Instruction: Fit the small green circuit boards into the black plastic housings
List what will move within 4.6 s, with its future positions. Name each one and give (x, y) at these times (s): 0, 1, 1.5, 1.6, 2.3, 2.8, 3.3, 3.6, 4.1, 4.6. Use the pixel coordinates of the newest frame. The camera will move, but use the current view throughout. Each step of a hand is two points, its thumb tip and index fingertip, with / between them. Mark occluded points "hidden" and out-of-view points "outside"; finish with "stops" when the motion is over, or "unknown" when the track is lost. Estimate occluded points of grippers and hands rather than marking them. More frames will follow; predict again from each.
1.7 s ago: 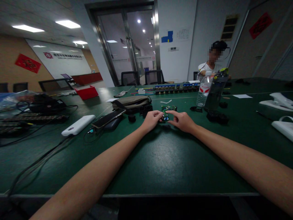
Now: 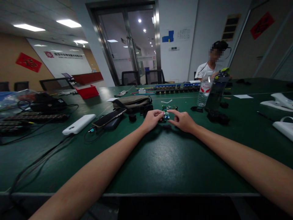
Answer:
left hand: (166, 114)/(165, 115) (166, 116)/(166, 114) (166, 116)/(166, 114) (166, 116)/(166, 114) (167, 117)/(166, 114) (167, 117)/(166, 114) (167, 118)/(166, 114) (167, 117)/(166, 114) (167, 121)/(167, 113) (167, 121)/(167, 114)

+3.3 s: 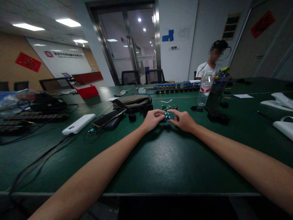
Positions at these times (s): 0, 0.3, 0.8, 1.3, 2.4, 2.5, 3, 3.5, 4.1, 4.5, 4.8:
right hand: (169, 121)/(166, 112) (169, 121)/(166, 112) (170, 120)/(167, 111) (169, 121)/(166, 112) (169, 121)/(166, 112) (169, 122)/(166, 112) (169, 123)/(164, 113) (170, 121)/(165, 112) (169, 120)/(168, 118) (169, 121)/(169, 121) (170, 121)/(170, 121)

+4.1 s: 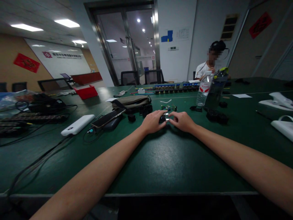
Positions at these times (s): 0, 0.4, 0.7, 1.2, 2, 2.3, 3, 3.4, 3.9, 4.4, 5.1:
left hand: (166, 122)/(168, 112) (166, 121)/(168, 111) (167, 121)/(167, 112) (168, 121)/(166, 113) (167, 122)/(166, 116) stops

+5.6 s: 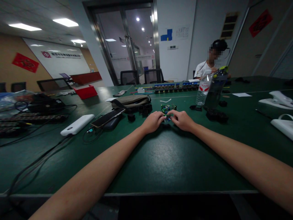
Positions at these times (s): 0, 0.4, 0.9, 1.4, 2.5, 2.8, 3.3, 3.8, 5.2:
left hand: (166, 117)/(164, 121) (165, 116)/(164, 121) (164, 114)/(162, 120) (163, 111)/(163, 118) (166, 114)/(164, 117) (166, 114)/(163, 118) (165, 114)/(164, 116) (164, 109)/(163, 118) (165, 111)/(162, 121)

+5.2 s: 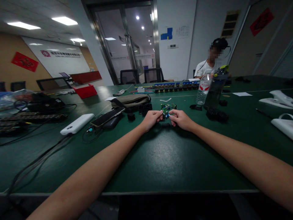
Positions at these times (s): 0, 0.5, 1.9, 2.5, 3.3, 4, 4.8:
left hand: (165, 110)/(161, 120) (166, 111)/(163, 119) (170, 116)/(162, 123) (167, 111)/(164, 119) stops

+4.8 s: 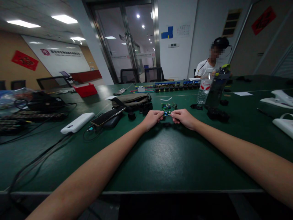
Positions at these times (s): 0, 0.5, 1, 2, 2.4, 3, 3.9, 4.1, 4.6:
left hand: (167, 111)/(162, 120) (167, 111)/(160, 119) (167, 111)/(161, 119) (165, 112)/(162, 118) (167, 119)/(167, 112) (169, 123)/(170, 112) (168, 123)/(167, 114) (170, 122)/(168, 113) (168, 122)/(171, 112)

